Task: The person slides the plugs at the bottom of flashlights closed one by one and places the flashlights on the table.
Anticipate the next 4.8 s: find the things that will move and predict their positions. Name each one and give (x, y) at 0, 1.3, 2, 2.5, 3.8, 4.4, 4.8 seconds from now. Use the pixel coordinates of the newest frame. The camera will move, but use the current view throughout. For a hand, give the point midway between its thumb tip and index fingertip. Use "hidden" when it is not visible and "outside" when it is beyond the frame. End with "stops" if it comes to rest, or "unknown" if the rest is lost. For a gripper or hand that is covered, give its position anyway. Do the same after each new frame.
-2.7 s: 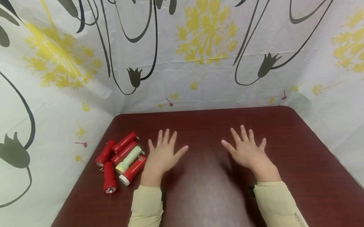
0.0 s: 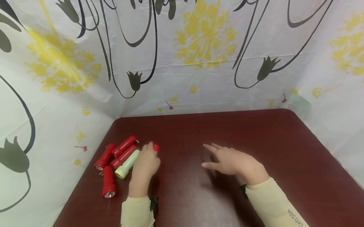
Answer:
red flashlight with white rim: (155, 149) (175, 136) (183, 146) (183, 150) stops
left hand: (158, 150) (185, 137) (195, 147) (197, 150) (199, 154) stops
right hand: (206, 154) (202, 146) (205, 154) (204, 156) (200, 155) stops

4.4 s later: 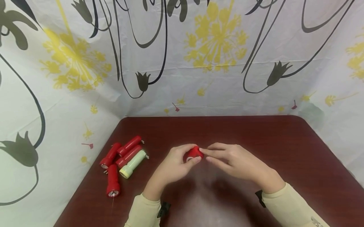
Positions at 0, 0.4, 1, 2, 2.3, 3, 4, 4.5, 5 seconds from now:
red flashlight with white rim: (194, 154) (193, 155) (190, 156) (181, 159) (184, 145) (184, 134) (181, 132) (179, 129) (179, 129)
left hand: (204, 155) (204, 158) (204, 159) (194, 147) (193, 135) (186, 128) (183, 126) (191, 119) (193, 132)
right hand: (208, 158) (207, 159) (207, 160) (222, 149) (225, 154) (232, 160) (239, 163) (235, 152) (234, 146)

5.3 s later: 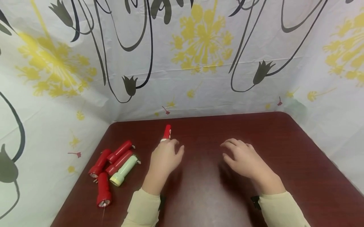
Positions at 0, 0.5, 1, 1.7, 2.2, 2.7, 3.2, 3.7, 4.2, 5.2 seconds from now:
pale green flashlight: (124, 170) (124, 170) (124, 170) (124, 170) (130, 165) (134, 166) (136, 160) (154, 158) (165, 158) (179, 152)
left hand: (184, 145) (186, 149) (184, 153) (140, 158) (133, 168) (138, 170) (142, 160) (160, 145) (170, 142) (184, 145)
right hand: (226, 150) (226, 154) (225, 156) (219, 164) (218, 167) (220, 168) (221, 166) (220, 160) (217, 150) (212, 152)

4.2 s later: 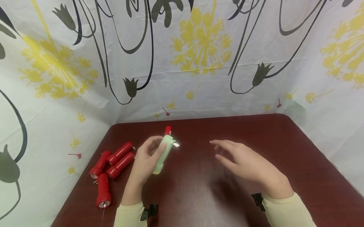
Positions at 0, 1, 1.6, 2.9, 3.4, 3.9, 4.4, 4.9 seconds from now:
pale green flashlight: (163, 154) (176, 148) (181, 150) (181, 153) (181, 153) (181, 154) (183, 157) (184, 159)
left hand: (169, 142) (183, 145) (189, 150) (189, 152) (189, 152) (191, 152) (194, 155) (194, 155)
right hand: (216, 150) (211, 152) (208, 158) (205, 161) (205, 161) (203, 161) (205, 160) (205, 159)

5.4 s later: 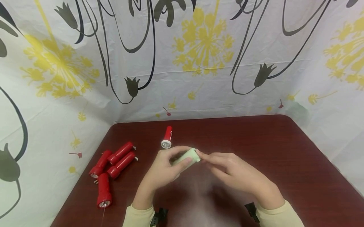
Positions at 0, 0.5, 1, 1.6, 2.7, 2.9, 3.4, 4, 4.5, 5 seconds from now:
pale green flashlight: (186, 160) (187, 162) (188, 169) (181, 136) (181, 139) (181, 139) (180, 136) stops
left hand: (196, 156) (198, 157) (200, 158) (188, 128) (187, 130) (187, 130) (184, 126) (185, 131) (189, 150) (184, 156)
right hand: (206, 161) (208, 161) (210, 163) (218, 159) (226, 164) (226, 164) (226, 161) (229, 154) (231, 156) (228, 158)

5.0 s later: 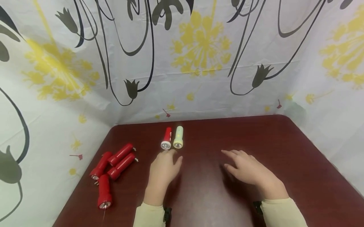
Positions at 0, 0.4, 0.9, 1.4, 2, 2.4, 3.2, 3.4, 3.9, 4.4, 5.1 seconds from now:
all-red flashlight: (122, 166) (122, 166) (122, 166) (122, 166) (122, 166) (122, 166) (131, 158) (131, 158) (131, 158) (133, 159) (140, 148)
left hand: (183, 156) (183, 158) (183, 159) (183, 160) (182, 158) (165, 155) (134, 164) (134, 163) (134, 165) (136, 163) (145, 149)
right hand: (226, 158) (226, 159) (225, 160) (227, 160) (227, 158) (220, 157) (203, 171) (201, 174) (203, 176) (202, 176) (200, 169)

